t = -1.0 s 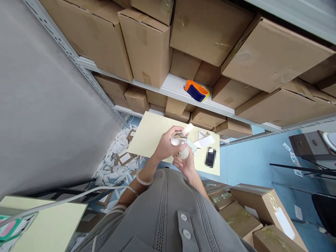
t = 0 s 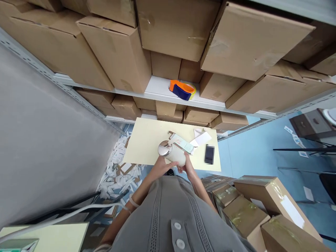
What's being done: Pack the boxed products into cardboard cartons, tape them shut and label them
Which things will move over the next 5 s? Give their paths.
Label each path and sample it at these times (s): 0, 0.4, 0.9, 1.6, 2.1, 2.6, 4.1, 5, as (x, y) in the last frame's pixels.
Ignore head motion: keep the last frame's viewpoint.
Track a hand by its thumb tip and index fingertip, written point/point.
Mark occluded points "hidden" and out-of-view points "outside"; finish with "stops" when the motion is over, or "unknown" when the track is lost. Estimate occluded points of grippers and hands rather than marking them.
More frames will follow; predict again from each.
white bottle with silver lid: (173, 153) (174, 158) (189, 168) (199, 172) (192, 168) (179, 146) (175, 152) (176, 152)
green and pink product box: (182, 143) (182, 143) (182, 143) (188, 146) (179, 146) (174, 155) (172, 156) (176, 155)
left hand: (179, 161)/(175, 148) (173, 166)/(172, 155) (179, 160)/(178, 153) (184, 143)/(179, 141) (177, 145)/(180, 146) (170, 156)/(175, 156) (165, 155)/(171, 159) (169, 154)/(173, 152)
right hand: (184, 151)/(179, 161) (178, 156)/(181, 147) (193, 168)/(198, 169) (203, 173)/(209, 175) (205, 168)/(207, 167) (184, 148)/(192, 144) (177, 156)/(176, 148) (181, 156)/(185, 147)

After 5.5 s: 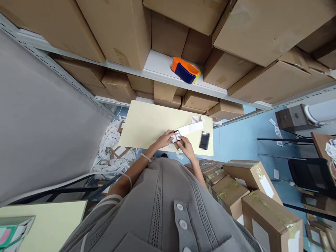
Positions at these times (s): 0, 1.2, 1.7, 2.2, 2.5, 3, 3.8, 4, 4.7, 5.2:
white bottle with silver lid: (175, 138) hidden hidden hidden hidden hidden hidden hidden (159, 131) (157, 129)
green and pink product box: (176, 140) (172, 138) (172, 138) (170, 135) (170, 133) (172, 134) (169, 141) (165, 140) (160, 131) (158, 129)
left hand: (172, 138)/(178, 134) (169, 139)/(172, 133) (168, 138)/(170, 135) (167, 136)/(169, 138) (168, 134)/(169, 134) (170, 133)/(170, 135) (170, 137)/(170, 139) (166, 141)/(166, 136) (160, 135)/(155, 126) (158, 135)/(155, 130)
right hand: (179, 142)/(179, 137) (176, 132)/(178, 130) (176, 132)/(177, 132) (174, 132)/(177, 131) (175, 132)/(178, 131) (175, 132)/(176, 131) (171, 137)/(173, 136) (167, 139)/(169, 135) (156, 135)/(161, 126) (159, 135)/(161, 131)

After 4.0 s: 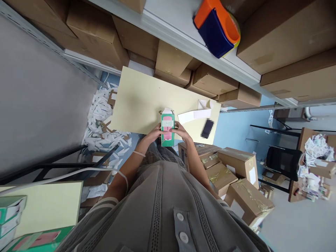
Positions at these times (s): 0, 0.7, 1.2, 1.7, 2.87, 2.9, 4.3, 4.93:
green and pink product box: (167, 130) (162, 118) (162, 118) (161, 120) stops
left hand: (170, 132)/(169, 124) (162, 124)/(157, 111) (161, 125)/(158, 119) (158, 126)/(157, 123) (159, 125)/(152, 114) (159, 125)/(151, 113) (156, 122)/(155, 113) (156, 120)/(155, 114)
right hand: (170, 130)/(173, 123) (158, 123)/(164, 112) (163, 127)/(165, 121) (164, 128)/(163, 128) (161, 121)/(170, 107) (160, 121)/(169, 106) (161, 118)/(160, 112) (157, 120)/(160, 109)

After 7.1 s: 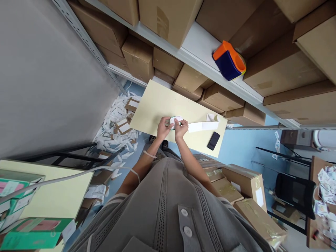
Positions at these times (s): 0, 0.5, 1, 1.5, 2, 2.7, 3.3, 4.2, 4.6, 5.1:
left hand: (173, 124)/(170, 120) (173, 124)/(171, 119) (180, 122)/(181, 118) (177, 121)/(179, 116) (180, 122)/(181, 117) (180, 122)/(181, 116) (179, 122)/(180, 115) (176, 119)/(174, 111) (169, 115)/(171, 114) (167, 119)/(168, 124)
right hand: (177, 119)/(177, 123) (181, 119)/(178, 122) (181, 121)/(179, 121) (181, 122)/(179, 122) (182, 122)/(182, 119) (182, 123)/(183, 121) (182, 123)/(182, 122) (183, 122)/(179, 121) (184, 121)/(178, 119) (180, 117)/(174, 121)

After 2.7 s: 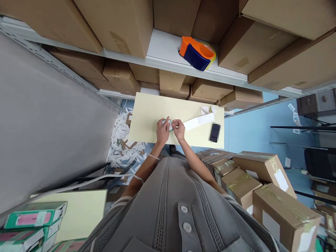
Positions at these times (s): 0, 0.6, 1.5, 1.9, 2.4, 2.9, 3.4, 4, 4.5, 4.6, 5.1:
green and pink product box: (169, 125) (169, 125) (167, 125) (167, 126) (167, 127) (168, 136) (165, 120) (146, 104) stops
left hand: (169, 124)/(170, 117) (169, 123)/(169, 117) (165, 121)/(162, 115) (158, 120)/(161, 118) (159, 124)/(163, 128) (169, 132)/(168, 134) (164, 129)/(160, 116) (143, 105)/(139, 97) (143, 109)/(137, 97) (140, 113)/(131, 98) (100, 161)/(51, 167)
right hand: (172, 124)/(173, 122) (172, 123)/(172, 123) (174, 122)/(171, 123) (174, 121)/(170, 120) (170, 119)/(166, 123) (168, 135)/(169, 127) (159, 127)/(163, 116) (140, 107)/(144, 98) (141, 108)/(148, 96) (142, 109)/(154, 95) (166, 121)/(169, 106)

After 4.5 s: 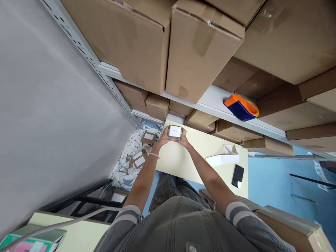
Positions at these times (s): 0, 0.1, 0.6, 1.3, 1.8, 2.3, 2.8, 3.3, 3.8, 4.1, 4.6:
left hand: (175, 140)/(171, 127) (172, 144)/(166, 127) (135, 199)/(95, 202) outside unknown
right hand: (172, 138)/(179, 127) (175, 141)/(185, 128) (206, 164)/(210, 149) outside outside unknown

